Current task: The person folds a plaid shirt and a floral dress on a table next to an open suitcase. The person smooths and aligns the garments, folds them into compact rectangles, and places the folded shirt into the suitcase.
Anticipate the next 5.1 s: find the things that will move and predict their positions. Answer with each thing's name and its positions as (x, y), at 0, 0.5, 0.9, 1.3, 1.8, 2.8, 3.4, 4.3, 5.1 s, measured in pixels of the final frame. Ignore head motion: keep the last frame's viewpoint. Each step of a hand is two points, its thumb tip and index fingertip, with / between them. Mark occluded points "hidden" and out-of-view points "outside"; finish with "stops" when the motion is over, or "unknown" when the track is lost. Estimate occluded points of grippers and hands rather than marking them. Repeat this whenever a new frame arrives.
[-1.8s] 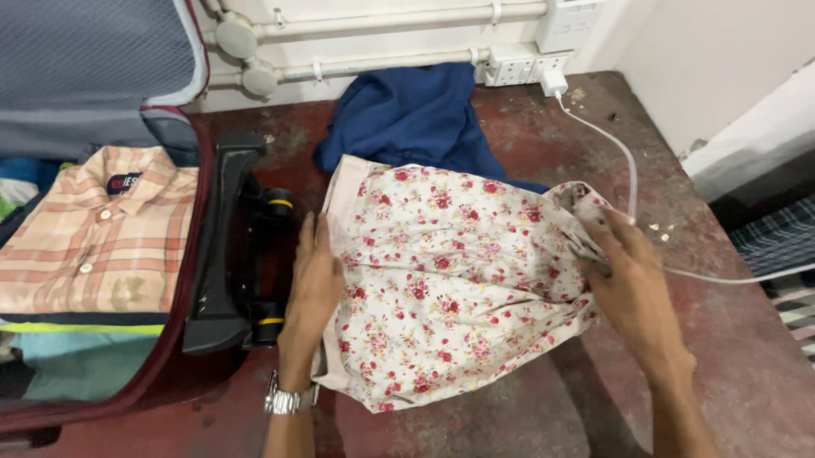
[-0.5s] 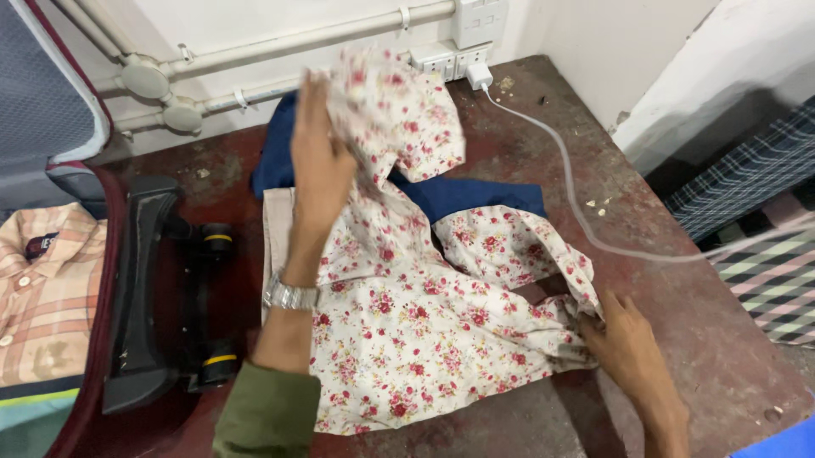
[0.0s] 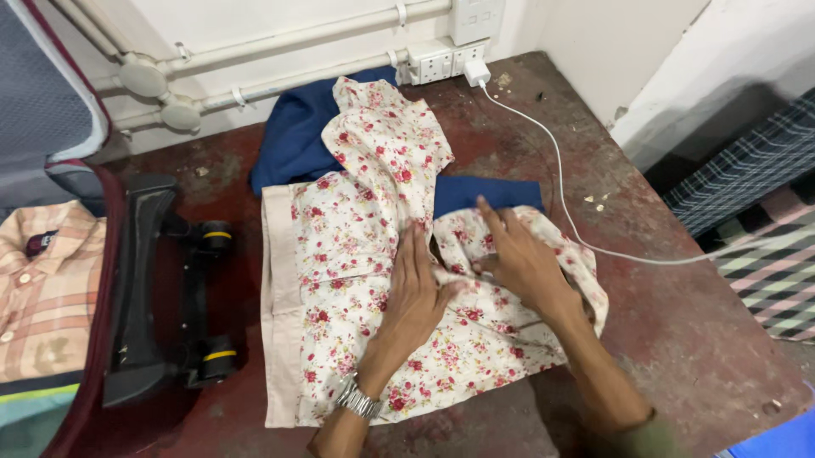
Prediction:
floral print garment: (407, 280) (393, 279) (396, 293) (410, 277) (405, 283) (419, 274) (411, 269) (422, 268) (430, 249)
left hand: (461, 275)/(422, 226) (439, 312)/(410, 254) (400, 281)/(419, 262) (377, 240)/(383, 217) (347, 274)/(315, 244) (335, 263)/(307, 233) (289, 248)/(280, 224) (237, 227)/(247, 217) (244, 317)/(251, 302)
right hand: (482, 258)/(483, 210) (612, 126)/(627, 115) (541, 271)/(497, 254) (570, 229)/(564, 211) (472, 282)/(479, 239) (488, 184)/(494, 193) (413, 197)/(418, 166) (432, 170)/(436, 157) (511, 273)/(515, 257)

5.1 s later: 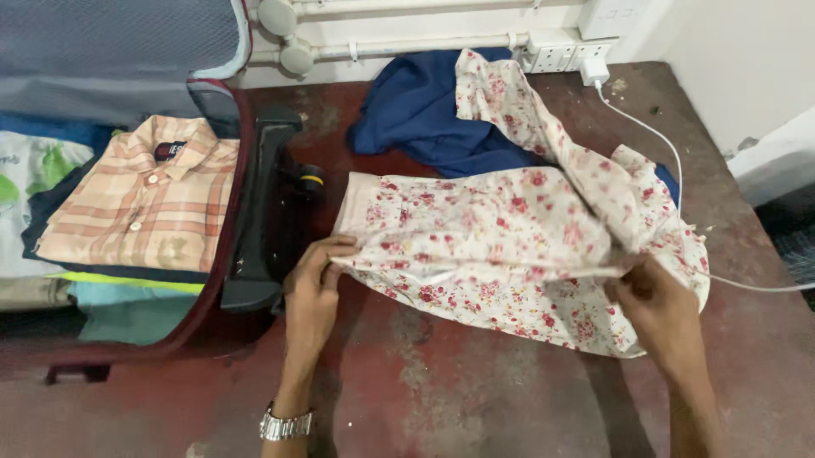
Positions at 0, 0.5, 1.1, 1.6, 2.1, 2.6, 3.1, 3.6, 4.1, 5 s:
floral print garment: (535, 235) (525, 244) (523, 244) (529, 243) (539, 255) (544, 249) (543, 251) (538, 251) (536, 239) (520, 243)
left hand: (339, 258)/(349, 245) (345, 254)/(342, 236) (327, 255)/(337, 234) (353, 275)/(354, 262) (401, 258)/(387, 225) (380, 257)/(357, 222) (369, 247)/(334, 221) (362, 251)/(343, 248) (368, 235)/(377, 205) (354, 232)/(353, 196)
right hand: (606, 280)/(613, 265) (504, 322)/(500, 297) (503, 348)/(487, 322) (539, 340)/(514, 320) (495, 275)/(490, 244) (493, 255)/(497, 220) (453, 273)/(456, 236) (450, 275)/(454, 238) (456, 253)/(454, 214) (469, 260)/(466, 231)

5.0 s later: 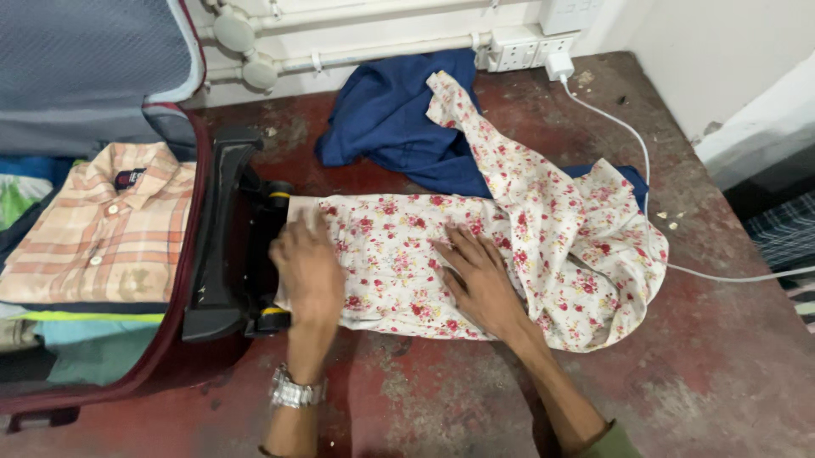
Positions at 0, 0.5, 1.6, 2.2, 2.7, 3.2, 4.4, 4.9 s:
floral print garment: (497, 248) (493, 251) (480, 266) (476, 267) (479, 266) (475, 268) (483, 273) (485, 279)
left hand: (331, 250)/(327, 214) (501, 243)/(510, 235) (330, 233)/(320, 221) (324, 244)/(330, 227) (325, 237)/(326, 206) (551, 233)/(525, 227) (459, 250)/(466, 207) (438, 241)/(430, 195)
right hand: (448, 269)/(442, 240) (534, 247)/(535, 224) (555, 324)/(533, 306) (571, 283)/(562, 271) (544, 257)/(561, 236) (536, 291)/(563, 231) (588, 258)/(608, 227) (775, 266)/(750, 253)

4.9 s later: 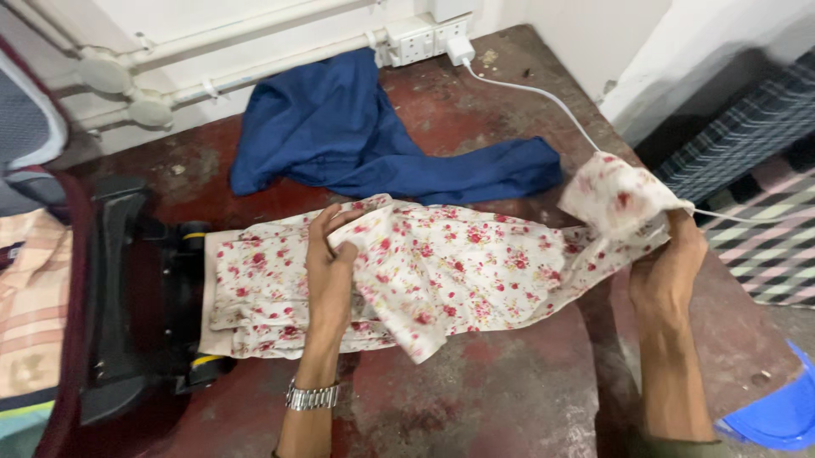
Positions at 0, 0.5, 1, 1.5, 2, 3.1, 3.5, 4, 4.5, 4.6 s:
floral print garment: (414, 274) (401, 276) (421, 272) (392, 275) (393, 269) (364, 271) (360, 273) stops
left hand: (357, 246)/(341, 201) (461, 238)/(453, 200) (488, 253)/(484, 235) (561, 267)/(545, 221) (531, 211)/(526, 205) (271, 283)/(250, 264) (341, 262)/(325, 230) (500, 219)/(487, 209) (490, 196)/(476, 188) (489, 195)/(474, 185)
right hand: (673, 204)/(652, 196) (594, 268)/(587, 228) (677, 214)/(718, 182) (526, 292)/(571, 228) (547, 308)/(547, 284) (498, 317)/(503, 290) (498, 319)/(501, 293) (499, 327)/(496, 303) (499, 329)/(495, 309) (498, 328)/(493, 310)

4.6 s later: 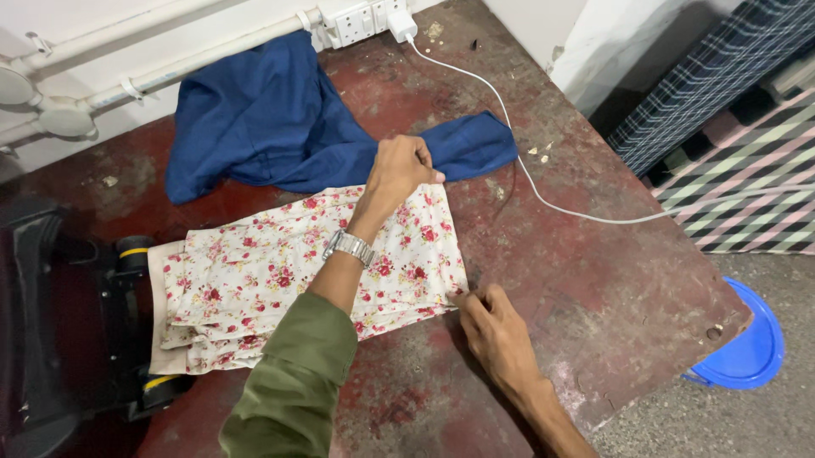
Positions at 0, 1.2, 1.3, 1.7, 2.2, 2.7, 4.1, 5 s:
floral print garment: (312, 277) (321, 282) (323, 278) (351, 271) (382, 264) (388, 260) (379, 266) (379, 264)
left hand: (443, 177)/(427, 168) (386, 184)/(387, 175) (355, 198)/(358, 186) (301, 249)/(285, 219) (261, 272)/(242, 247) (261, 253)/(249, 246) (236, 310)/(220, 288) (257, 304)/(244, 299)
right hand: (462, 314)/(455, 297) (470, 288)/(475, 259) (472, 267)/(474, 241) (475, 239)/(475, 202) (409, 254)/(400, 224) (381, 260)/(372, 220) (303, 290)/(288, 267) (335, 247)/(336, 263)

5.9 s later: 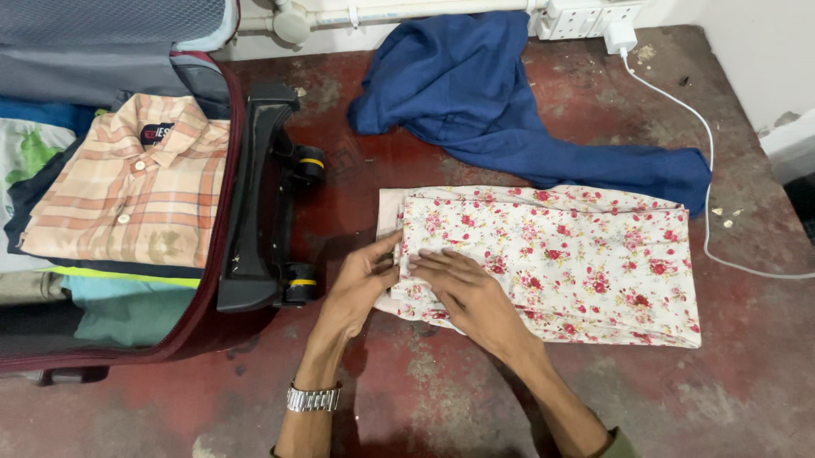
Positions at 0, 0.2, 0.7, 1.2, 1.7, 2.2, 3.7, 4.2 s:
floral print garment: (537, 263) (539, 262) (544, 265) (582, 252) (577, 270) (560, 268) (559, 261) (569, 266)
left hand: (406, 273)/(407, 231) (403, 271)/(407, 230) (434, 247)/(424, 206) (638, 166)/(654, 103) (584, 288)/(603, 245) (574, 296)/(589, 251) (582, 293)/(597, 242) (579, 284)/(589, 240)
right hand: (433, 287)/(414, 266) (431, 289)/(413, 270) (424, 339)/(403, 315) (696, 279)/(692, 247) (794, 312)/(772, 270) (698, 323)/(709, 294) (786, 282)/(767, 252) (726, 338)/(709, 317)

